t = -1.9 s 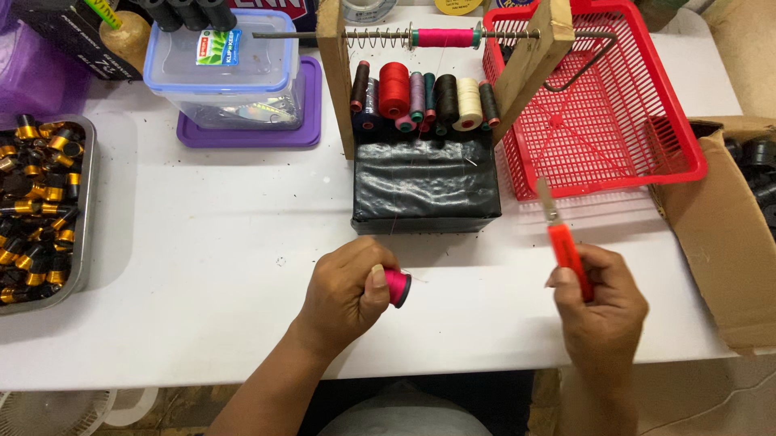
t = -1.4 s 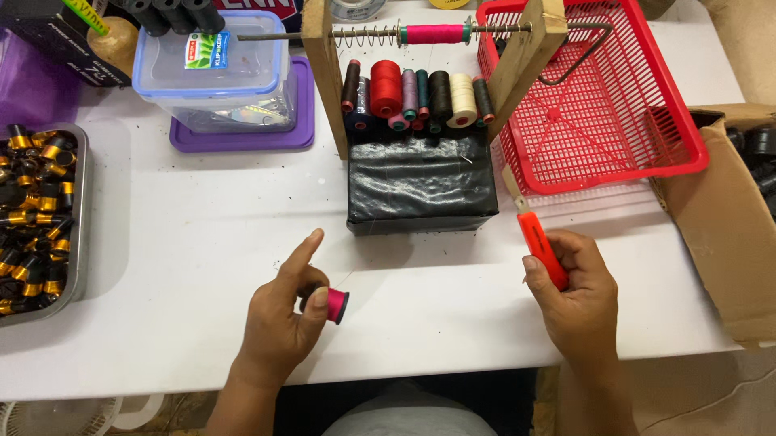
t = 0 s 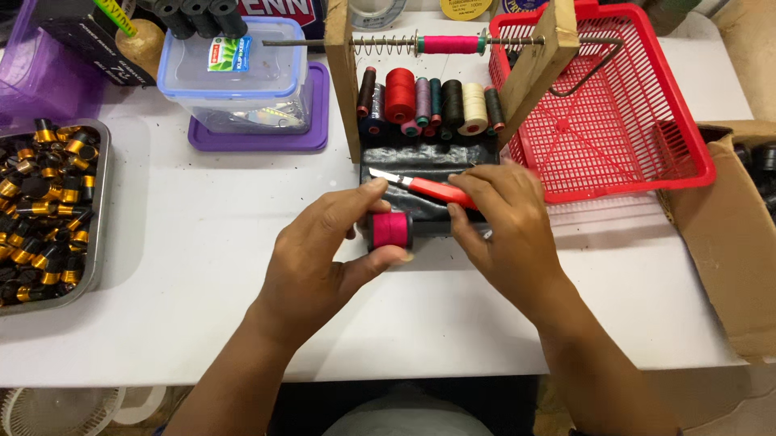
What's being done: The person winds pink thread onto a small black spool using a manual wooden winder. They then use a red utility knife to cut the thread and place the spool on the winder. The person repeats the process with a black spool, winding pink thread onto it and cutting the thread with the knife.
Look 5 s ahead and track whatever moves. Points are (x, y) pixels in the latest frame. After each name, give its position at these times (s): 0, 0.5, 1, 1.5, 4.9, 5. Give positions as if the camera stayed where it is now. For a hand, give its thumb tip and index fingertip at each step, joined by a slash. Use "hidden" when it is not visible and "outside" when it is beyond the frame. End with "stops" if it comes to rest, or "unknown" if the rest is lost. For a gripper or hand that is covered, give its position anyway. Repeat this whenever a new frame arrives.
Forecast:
small black spool wound with pink thread: (389, 230) (430, 238) (669, 93) (608, 61) (596, 53) (596, 53)
empty black spool: (229, 18) (229, 18) (229, 18) (229, 18) (350, 117) (354, 112)
left hand: (408, 255)/(379, 188) (444, 265)/(419, 195) (356, 226)/(334, 152) (307, 175)/(299, 131) (347, 123)/(343, 106) (349, 121)/(344, 98)
right hand: (453, 203)/(452, 181) (443, 258)/(450, 221) (668, 115)/(704, 82) (608, 61)/(616, 40) (589, 147)/(592, 135) (450, 189)/(462, 159)

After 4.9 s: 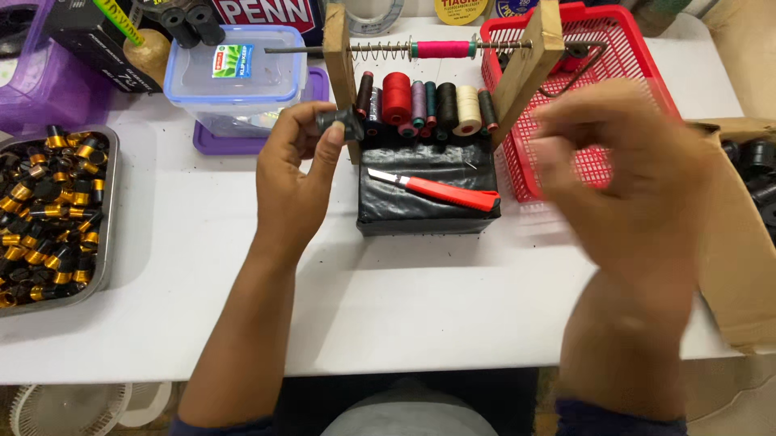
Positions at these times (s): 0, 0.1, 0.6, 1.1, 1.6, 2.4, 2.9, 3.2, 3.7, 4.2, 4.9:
red utility knife: (434, 190) (434, 190) (451, 190) (470, 169) (419, 163) (434, 164) stops
empty black spool: (339, 124) (343, 118) (329, 147) (335, 153) (333, 154) (318, 151) (325, 155) (333, 158) (394, 198) (397, 206) (396, 218)
left hand: (339, 130)/(335, 114) (339, 128)/(335, 107) (323, 155)/(317, 130) (332, 162)/(325, 133) (329, 164)/(321, 134) (314, 162)/(304, 130) (323, 165)/(313, 133) (332, 169)/(322, 137) (396, 202)/(389, 180) (389, 208)/(394, 195) (383, 208)/(396, 210)
right hand: (558, 146)/(561, 135) (437, 190)/(447, 161) (445, 203)/(443, 182) (479, 185)/(483, 169) (426, 168)/(423, 152) (387, 233)/(368, 236) (379, 225)/(374, 235) (401, 208)/(393, 208) (405, 218)/(402, 173) (402, 225)/(399, 189) (401, 237)/(405, 203)

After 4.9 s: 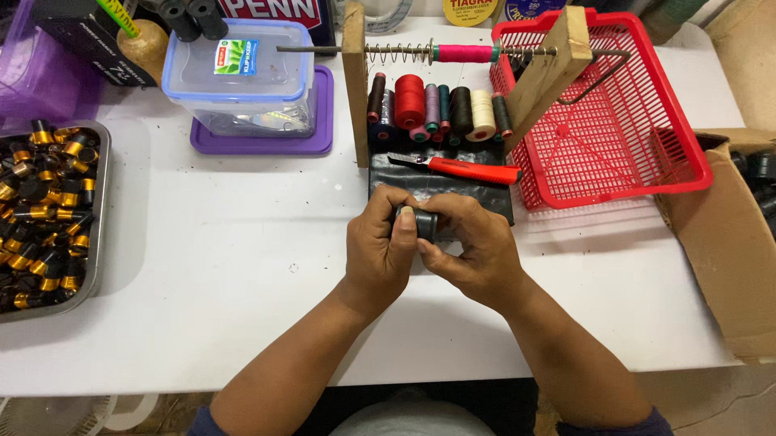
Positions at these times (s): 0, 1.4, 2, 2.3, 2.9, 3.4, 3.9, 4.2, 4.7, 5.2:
empty black spool: (416, 224) (395, 193) (347, 170) (351, 172) (359, 177) (403, 212) (431, 214) (426, 214) (447, 207) (445, 204)
left hand: (406, 215)/(417, 216) (378, 197)/(396, 183) (314, 178)/(342, 164) (320, 178)/(347, 166) (329, 179)/(357, 170) (387, 199)/(414, 185) (431, 207)/(432, 184) (422, 203)/(429, 186) (428, 207)/(436, 183) (429, 203)/(437, 180)
right hand: (421, 244)/(426, 210) (445, 233)/(455, 165) (448, 229)/(431, 228) (437, 232)/(421, 237) (434, 230)/(434, 234) (464, 206)/(461, 198) (474, 192)/(476, 182) (480, 191)/(479, 183) (467, 207)/(462, 194) (441, 225)/(448, 188)

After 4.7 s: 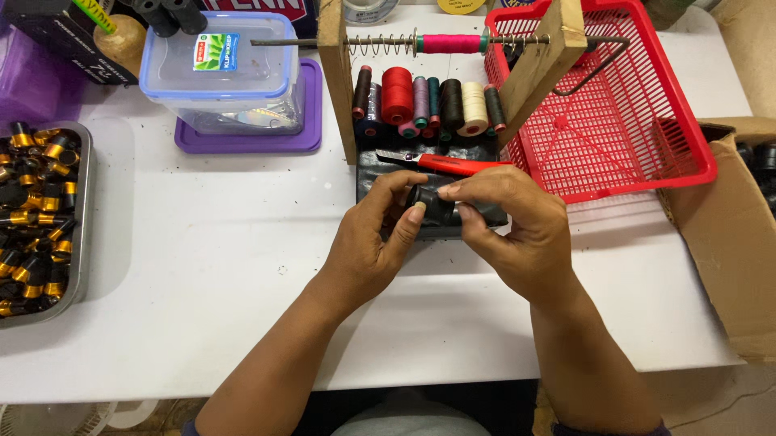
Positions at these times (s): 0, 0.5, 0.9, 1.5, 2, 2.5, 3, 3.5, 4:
empty black spool: (434, 206) (432, 203) (440, 199) (437, 201) (431, 197) (429, 194) (424, 194) (420, 197) (422, 200)
left hand: (414, 206)/(423, 181) (414, 203)/(424, 177) (416, 205)/(414, 170) (421, 208)/(419, 194) (420, 212)/(421, 204) (416, 209)/(415, 203) (414, 212)/(413, 206) (417, 215)/(418, 212) (418, 222)/(412, 200)
right hand: (455, 207)/(449, 193) (427, 225)/(433, 187) (432, 217)/(438, 176) (425, 220)/(429, 175) (428, 215)/(436, 172) (426, 213)/(449, 175) (427, 214)/(441, 184) (432, 215)/(422, 193) (430, 215)/(424, 193)

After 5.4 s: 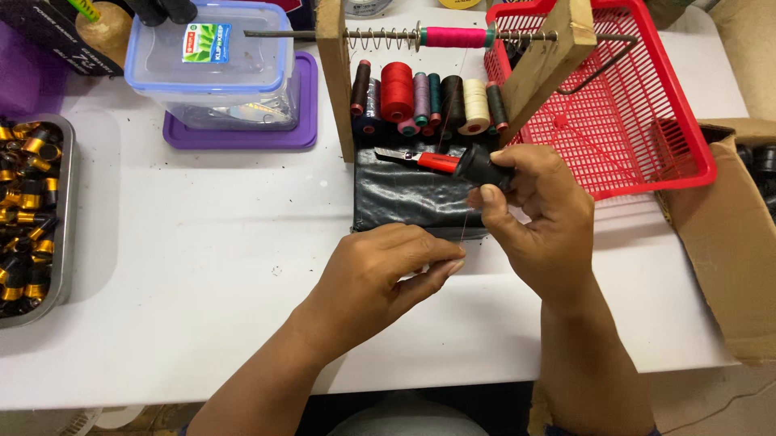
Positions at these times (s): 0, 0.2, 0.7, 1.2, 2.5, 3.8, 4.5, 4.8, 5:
empty black spool: (484, 168) (460, 185) (420, 227) (406, 235) (435, 217) (417, 230) (405, 247) (406, 250) (420, 236)
left hand: (455, 261)/(459, 257) (442, 254)/(444, 252) (395, 217)/(397, 224) (392, 210)/(394, 213) (418, 214)/(430, 217) (400, 216)/(398, 213) (392, 206)/(391, 213) (397, 208)/(400, 216) (409, 215)/(415, 222)
right hand: (487, 187)/(499, 164) (462, 203)/(468, 176) (418, 239)/(413, 217) (408, 248)/(401, 223) (440, 232)/(445, 205) (418, 241)/(409, 218) (418, 257)/(409, 240) (421, 260)/(413, 242) (431, 252)/(437, 226)

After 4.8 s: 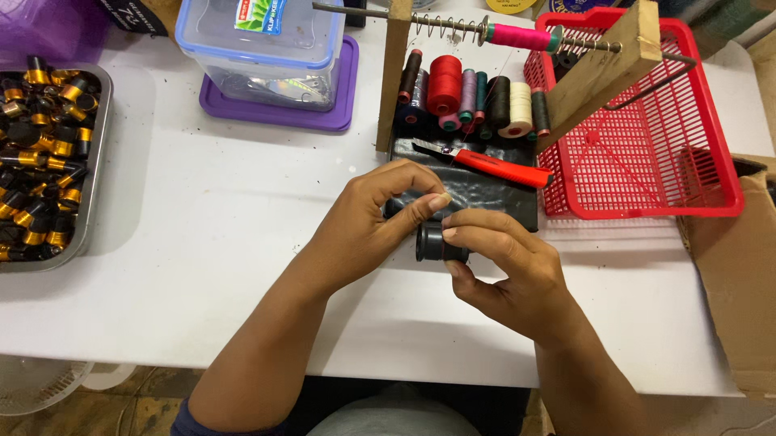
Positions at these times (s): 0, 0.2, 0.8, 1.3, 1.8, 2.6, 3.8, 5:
empty black spool: (441, 242) (459, 230) (497, 193) (475, 218) (452, 238) (452, 198) (465, 210) (552, 259)
left hand: (444, 199)/(443, 208) (452, 208)/(455, 216) (469, 226)/(468, 225) (464, 221)/(461, 218) (455, 227)/(454, 223) (443, 185)/(445, 185) (449, 191)/(452, 194) (461, 209)/(455, 185)
right hand: (453, 255)/(451, 236) (467, 248)/(479, 222) (502, 209)/(507, 184) (468, 232)/(470, 209) (458, 251)/(454, 230) (441, 224)/(466, 185) (444, 207)/(472, 177) (593, 261)/(566, 231)

